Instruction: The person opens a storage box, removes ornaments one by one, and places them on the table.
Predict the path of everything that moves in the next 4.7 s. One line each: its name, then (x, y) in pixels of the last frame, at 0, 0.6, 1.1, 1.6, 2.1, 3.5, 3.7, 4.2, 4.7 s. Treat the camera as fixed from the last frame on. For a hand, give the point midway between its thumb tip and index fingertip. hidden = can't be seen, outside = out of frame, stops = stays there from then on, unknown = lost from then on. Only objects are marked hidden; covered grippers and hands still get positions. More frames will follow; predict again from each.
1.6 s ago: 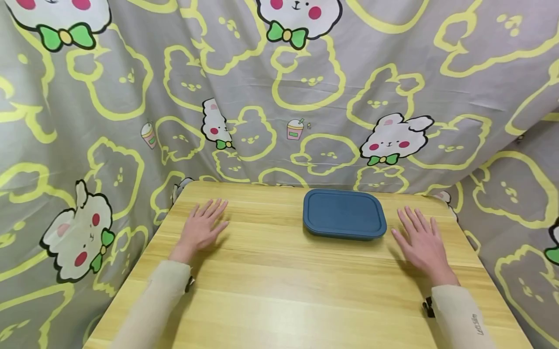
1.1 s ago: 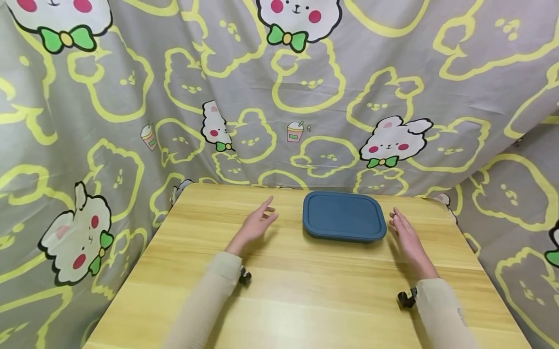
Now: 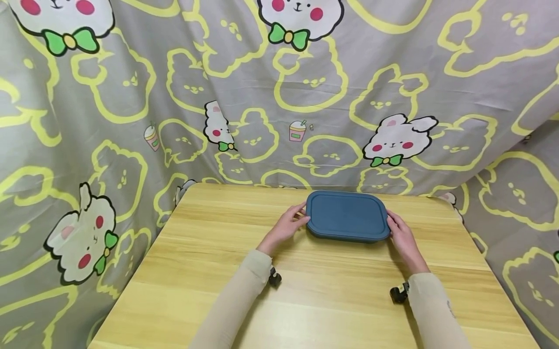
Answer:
blue box lid: (348, 214) (348, 215) (348, 215) (348, 215) (347, 213) (352, 221) (352, 225) (352, 236) (351, 248)
left hand: (309, 210) (312, 217) (313, 218) (313, 218) (312, 216) (313, 222) (312, 227) (310, 234) (307, 242)
right hand: (390, 213) (391, 214) (390, 214) (389, 217) (389, 216) (395, 223) (396, 229) (398, 237) (396, 247)

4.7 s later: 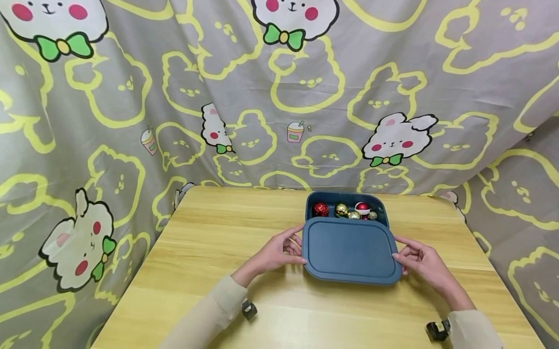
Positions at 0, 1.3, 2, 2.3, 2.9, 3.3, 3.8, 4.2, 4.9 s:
blue box lid: (351, 250) (351, 274) stops
left hand: (306, 244) (306, 264) (306, 264) (306, 265) (306, 265) (306, 265) (306, 264) (304, 241) (315, 208)
right hand: (397, 248) (397, 270) (393, 269) (392, 269) (391, 271) (391, 271) (392, 265) (407, 236) (398, 204)

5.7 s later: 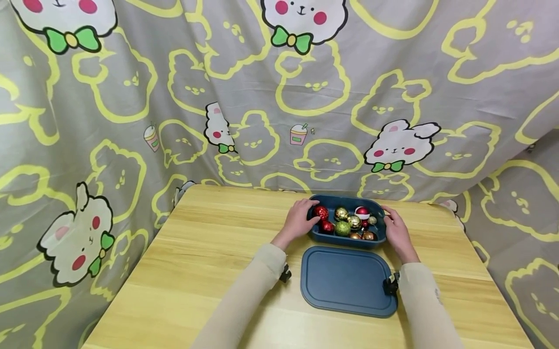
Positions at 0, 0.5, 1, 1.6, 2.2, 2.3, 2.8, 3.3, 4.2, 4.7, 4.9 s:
large red patterned ornament: (321, 213) (321, 213) (320, 215) (321, 218) (323, 219) (323, 219) (325, 215) (322, 208) (298, 199) (291, 205) (290, 209)
left hand: (321, 210) (323, 212) (325, 215) (326, 217) (328, 220) (329, 219) (329, 214) (327, 208) (301, 198) (293, 203) (292, 207)

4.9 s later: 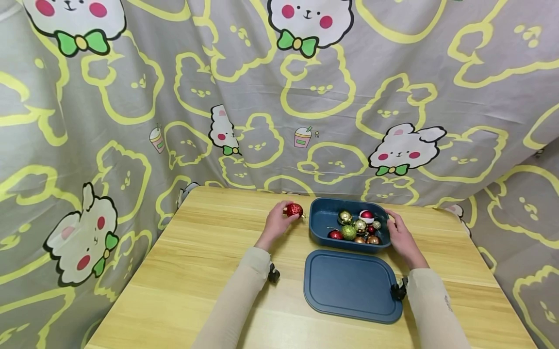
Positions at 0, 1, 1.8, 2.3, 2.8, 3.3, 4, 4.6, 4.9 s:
large red patterned ornament: (293, 211) (297, 216) (302, 219) stops
left hand: (296, 210) (298, 214) (300, 211) (325, 211) (348, 222) (353, 228) (356, 234) (358, 228) (359, 224)

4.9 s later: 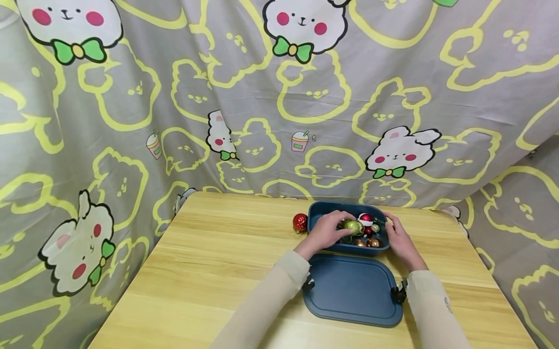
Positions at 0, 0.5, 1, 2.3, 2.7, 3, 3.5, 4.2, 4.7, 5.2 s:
green glitter ornament: (352, 228) (343, 220) (321, 212) (286, 216) (285, 220) stops
left hand: (357, 227) (347, 221) (325, 212) (288, 216) (286, 218) (287, 220) (287, 222) (286, 221) (286, 214) (315, 210)

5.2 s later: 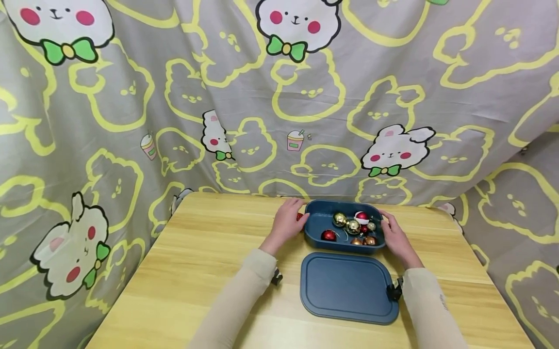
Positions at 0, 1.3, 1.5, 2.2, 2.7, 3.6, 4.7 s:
shiny gold ornament: (339, 220) (337, 224) (336, 224) (338, 219) (334, 214) (298, 208) (264, 214)
left hand: (311, 209) (343, 224) (343, 224) (345, 219) (340, 214) (303, 207) (266, 213)

